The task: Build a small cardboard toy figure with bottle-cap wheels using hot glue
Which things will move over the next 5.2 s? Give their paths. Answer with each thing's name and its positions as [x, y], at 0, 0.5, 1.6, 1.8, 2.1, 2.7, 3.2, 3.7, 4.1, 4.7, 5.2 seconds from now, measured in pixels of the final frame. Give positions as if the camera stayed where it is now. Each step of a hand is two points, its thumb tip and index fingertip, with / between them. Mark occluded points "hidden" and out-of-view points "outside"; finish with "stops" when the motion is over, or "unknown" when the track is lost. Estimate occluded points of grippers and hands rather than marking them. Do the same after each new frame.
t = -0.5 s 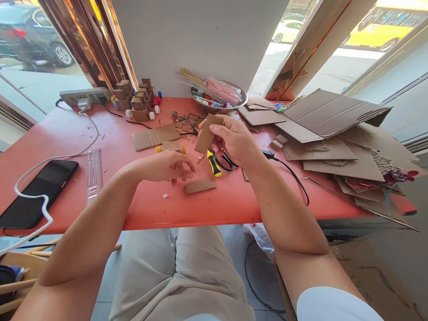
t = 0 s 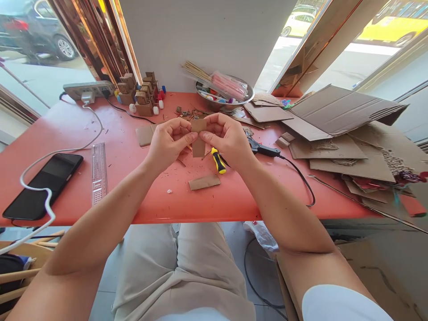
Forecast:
left hand: [201, 136]/[189, 135] [191, 133]/[186, 132] [193, 133]/[186, 133] [194, 130]/[186, 131] [199, 114]/[192, 140] [208, 129]/[197, 136] [209, 135]/[190, 137] [208, 138]/[189, 142] [209, 135]/[193, 140] [216, 136]/[198, 143] [212, 123]/[201, 155]
right hand: [193, 137]/[199, 129] [192, 135]/[200, 130] [194, 135]/[200, 131] [193, 133]/[198, 130] [196, 131]/[198, 131] [193, 129]/[195, 123] [197, 128]/[195, 130] [184, 132]/[193, 132] [186, 130]/[203, 138] [193, 124]/[203, 147] [192, 133]/[197, 142]

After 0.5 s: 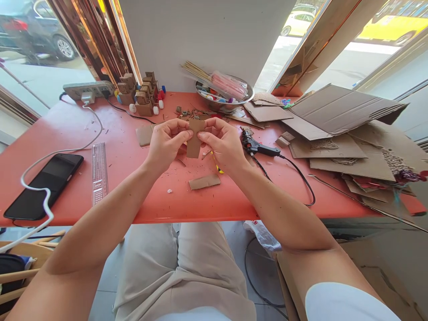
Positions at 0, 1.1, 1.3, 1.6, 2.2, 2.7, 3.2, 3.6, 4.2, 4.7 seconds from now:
left hand: [191, 133]/[186, 132] [193, 132]/[186, 132] [194, 130]/[186, 130] [198, 114]/[192, 139] [208, 129]/[197, 136] [209, 135]/[190, 137] [208, 137]/[189, 142] [209, 135]/[193, 140] [216, 136]/[198, 142] [211, 123]/[201, 155]
right hand: [192, 134]/[199, 130] [194, 135]/[200, 130] [193, 133]/[198, 130] [196, 131]/[198, 131] [193, 129]/[195, 123] [197, 127]/[194, 130] [184, 132]/[193, 132] [186, 130]/[203, 137] [193, 124]/[203, 146] [192, 132]/[197, 141]

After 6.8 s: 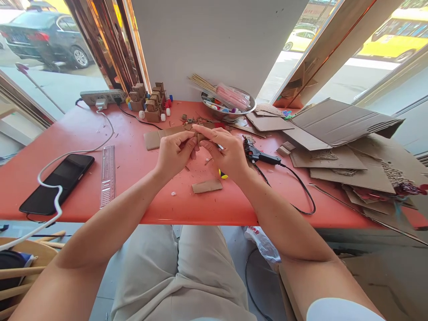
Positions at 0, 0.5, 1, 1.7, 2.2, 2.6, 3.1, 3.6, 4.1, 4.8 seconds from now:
left hand: [205, 135]/[195, 151] [210, 137]/[199, 147] [214, 144]/[202, 143] [198, 144]/[196, 129] [204, 145]/[199, 137] [204, 142]/[199, 134] [206, 142]/[200, 137] [209, 143]/[201, 136] [209, 143]/[205, 136] [216, 145]/[196, 143]
right hand: [195, 140]/[182, 129] [190, 146]/[183, 140] [199, 142]/[179, 132] [195, 145]/[192, 137] [200, 141]/[201, 134] [200, 142]/[204, 143] [201, 140]/[203, 144] [203, 140]/[208, 148] stops

